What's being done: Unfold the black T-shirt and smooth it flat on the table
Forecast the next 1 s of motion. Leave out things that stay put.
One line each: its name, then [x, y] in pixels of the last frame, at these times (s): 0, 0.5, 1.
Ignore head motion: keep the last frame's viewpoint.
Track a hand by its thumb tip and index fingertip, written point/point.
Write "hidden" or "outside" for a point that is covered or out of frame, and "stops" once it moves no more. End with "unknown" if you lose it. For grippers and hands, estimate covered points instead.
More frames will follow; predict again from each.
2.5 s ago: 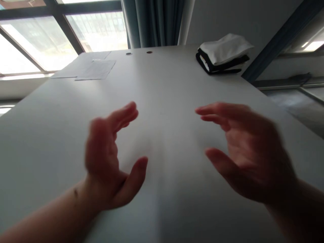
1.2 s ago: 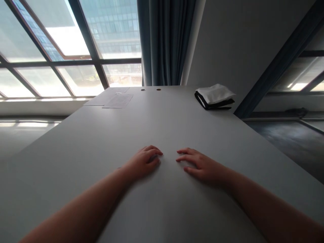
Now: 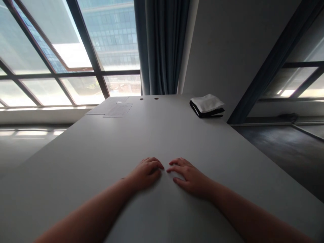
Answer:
left hand: [159, 172]/[164, 171] [159, 175]/[163, 172] [159, 180]/[164, 176]
right hand: [174, 180]/[166, 173] [173, 179]/[167, 178] [173, 187]/[166, 182]

